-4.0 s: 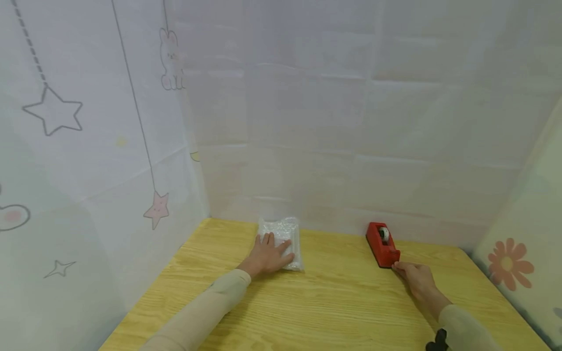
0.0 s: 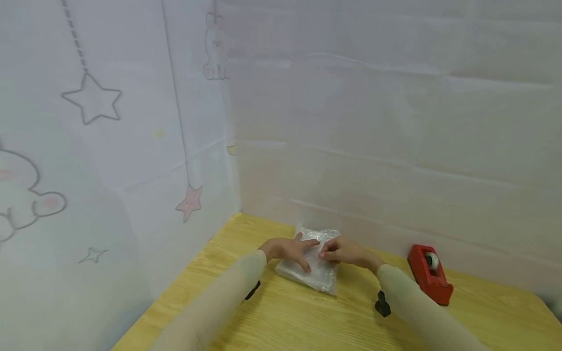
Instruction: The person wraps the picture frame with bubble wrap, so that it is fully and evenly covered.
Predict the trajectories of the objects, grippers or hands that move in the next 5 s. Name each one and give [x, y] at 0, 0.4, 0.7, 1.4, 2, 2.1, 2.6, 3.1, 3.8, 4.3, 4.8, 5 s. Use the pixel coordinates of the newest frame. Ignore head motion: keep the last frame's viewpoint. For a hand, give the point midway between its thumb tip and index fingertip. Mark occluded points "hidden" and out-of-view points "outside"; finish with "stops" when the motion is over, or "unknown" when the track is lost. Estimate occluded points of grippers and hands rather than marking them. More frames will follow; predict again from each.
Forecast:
right hand: [314, 259] [313, 258] [312, 259] [313, 261] [313, 261] [313, 261] [315, 259] [317, 258] [323, 256] [323, 246] stops

